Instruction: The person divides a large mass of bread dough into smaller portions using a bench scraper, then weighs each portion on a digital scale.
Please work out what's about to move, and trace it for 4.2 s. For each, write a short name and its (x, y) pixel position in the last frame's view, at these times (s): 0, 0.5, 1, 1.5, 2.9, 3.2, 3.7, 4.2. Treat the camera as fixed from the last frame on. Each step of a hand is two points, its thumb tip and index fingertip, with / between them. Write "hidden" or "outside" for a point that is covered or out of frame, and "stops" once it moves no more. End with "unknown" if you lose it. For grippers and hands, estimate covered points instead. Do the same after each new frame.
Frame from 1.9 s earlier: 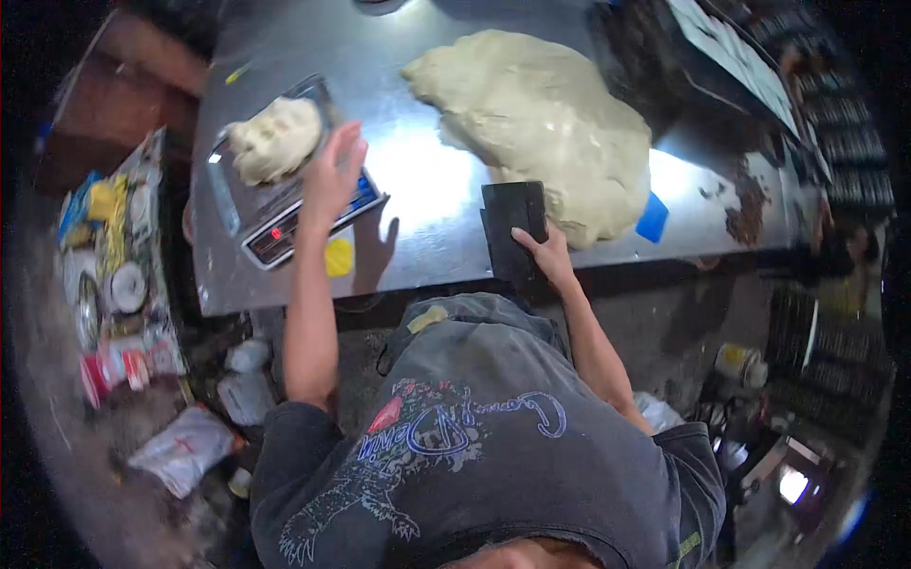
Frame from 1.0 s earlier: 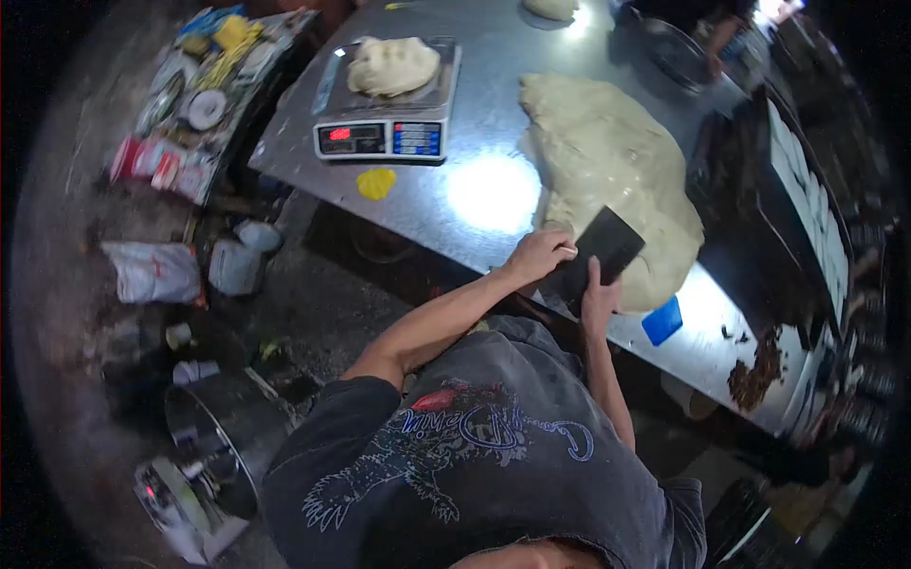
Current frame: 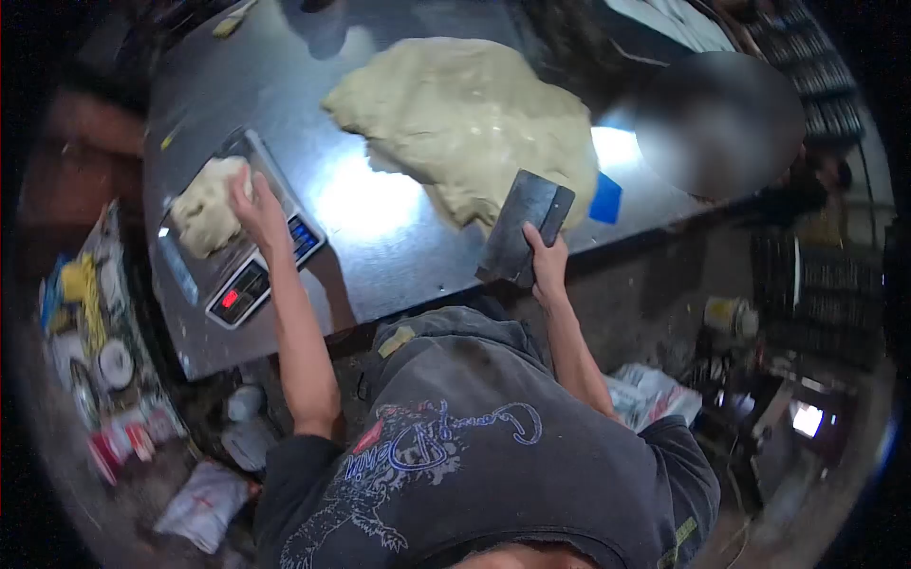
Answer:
dark metal bench scraper: (528, 225) (576, 213) (424, 260) (407, 221) (422, 268) (409, 235) (493, 225) (567, 219)
small dough piece: hidden (469, 200) (369, 272) (183, 263) hidden hidden hidden hidden
small dough piece: hidden hidden hidden hidden (366, 296) (211, 275) hidden hidden
left hand: (266, 173)/(249, 172) (473, 199)/(464, 187) (358, 268)/(368, 262) (199, 254)/(171, 255) (361, 294)/(361, 285) (257, 280)/(210, 282) (281, 212)/(269, 202) (497, 190)/(484, 169)
right hand: (527, 227)/(532, 222) (570, 220)/(571, 212) (434, 257)/(436, 241) (418, 221)/(426, 212) (433, 266)/(437, 245) (420, 232)/(428, 220) (496, 234)/(505, 224) (568, 225)/(575, 211)

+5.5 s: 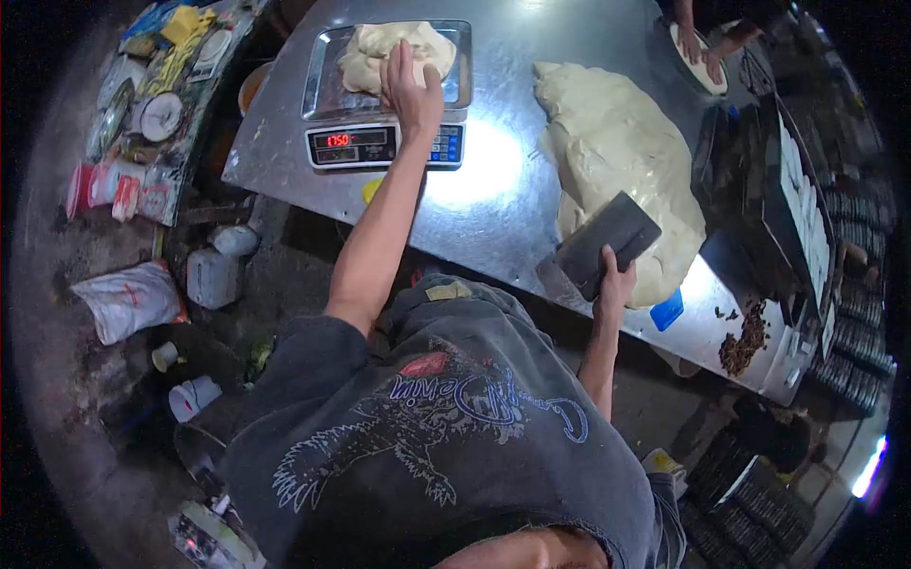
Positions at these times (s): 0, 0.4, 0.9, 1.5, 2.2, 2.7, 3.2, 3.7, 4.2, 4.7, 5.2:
dark metal bench scraper: (609, 240) (634, 294) (646, 302) (645, 257) (629, 232) stops
round dough portion: (397, 57) (397, 57) (397, 57) (397, 57) (398, 58) (398, 56) (400, 42) (569, 150) (600, 431) (563, 516) (593, 514)
left hand: (434, 67)/(414, 45) (601, 227)/(604, 219) (607, 252)/(617, 237) (610, 252)/(606, 246) (402, 72)/(380, 45) (365, 111)/(362, 104) (390, 92)/(386, 91) (493, 124)/(504, 116) (635, 439)/(628, 445) (594, 543)/(577, 539) (625, 525)/(609, 518)
right hand: (609, 247)/(615, 241) (634, 299)/(641, 294) (651, 311)/(658, 303) (640, 269)/(646, 262) (633, 229)/(660, 233) (369, 94)/(361, 72) (418, 11)/(403, 15) (671, 148)/(637, 125) (606, 512)/(614, 490) (565, 551)/(564, 530) (606, 547)/(596, 545)

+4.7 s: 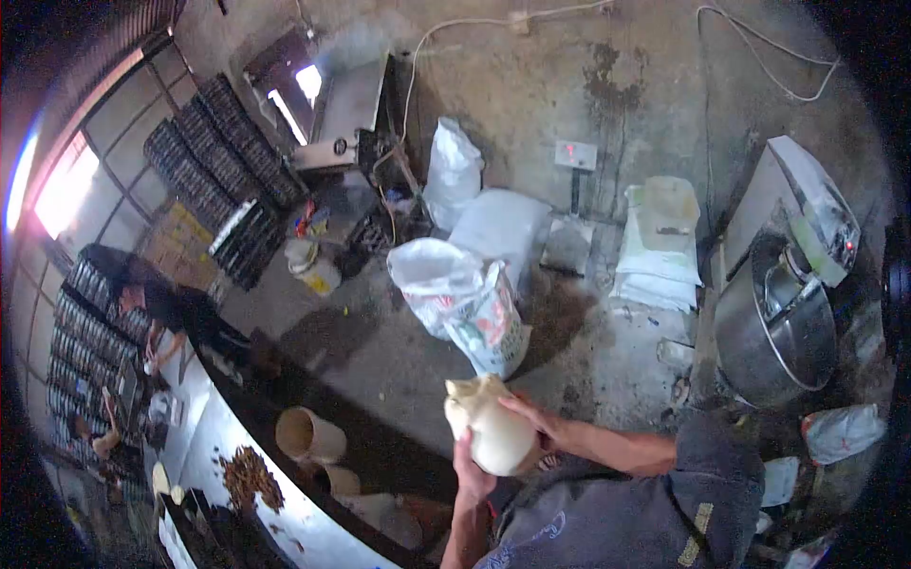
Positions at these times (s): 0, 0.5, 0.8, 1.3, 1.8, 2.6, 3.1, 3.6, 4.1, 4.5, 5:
round dough portion: (492, 424) (436, 408) (432, 435) (482, 429) (544, 446) (467, 365) (487, 361) (563, 465) outside outside outside
left hand: (461, 431)/(479, 412) (395, 402)/(415, 396) (396, 400)/(438, 403) (451, 386)/(499, 401) (487, 416)/(522, 402) (431, 326)/(474, 335) (449, 326)/(476, 328) (562, 435)/(580, 444) outside outside unknown
right hand: (501, 403)/(492, 405) (431, 398)/(440, 382) (416, 430)/(426, 415) (541, 447)/(540, 426) (581, 427)/(565, 419) (533, 364)/(509, 363) (509, 340)/(501, 332) (615, 485)/(631, 451) outside outside unknown

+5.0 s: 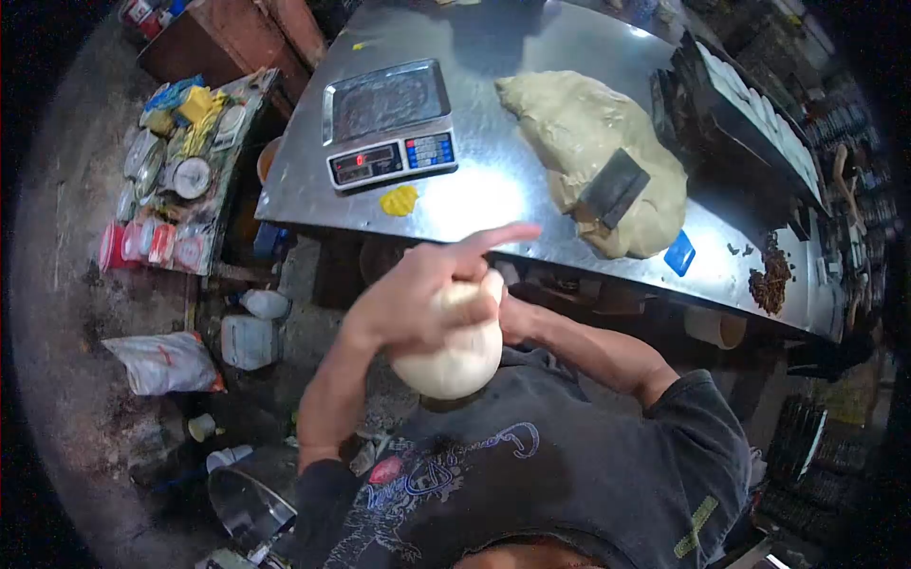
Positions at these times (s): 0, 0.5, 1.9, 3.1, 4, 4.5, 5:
dark metal bench scraper: (615, 186) (615, 186) (616, 180) (713, 204) (567, 186) (619, 213) (663, 226)
round dough portion: (447, 341) (620, 20) (530, 3) hidden hidden hidden hidden
lumpy dough portion: hidden hidden hidden hidden (601, 225) (621, 246) (622, 245)
left hand: (501, 309)/(506, 261) (422, 131)/(418, 119) (516, 189)/(516, 181) (633, 227)/(618, 210) (623, 222)/(606, 208) (642, 249)/(623, 234) (634, 235)/(607, 214)
right hand: (476, 303)/(419, 253) (625, 4)/outside (619, 185)/(633, 191) (712, 200)/(707, 196) (565, 193)/(554, 172) (622, 212)/(620, 203) (662, 223)/(664, 213)

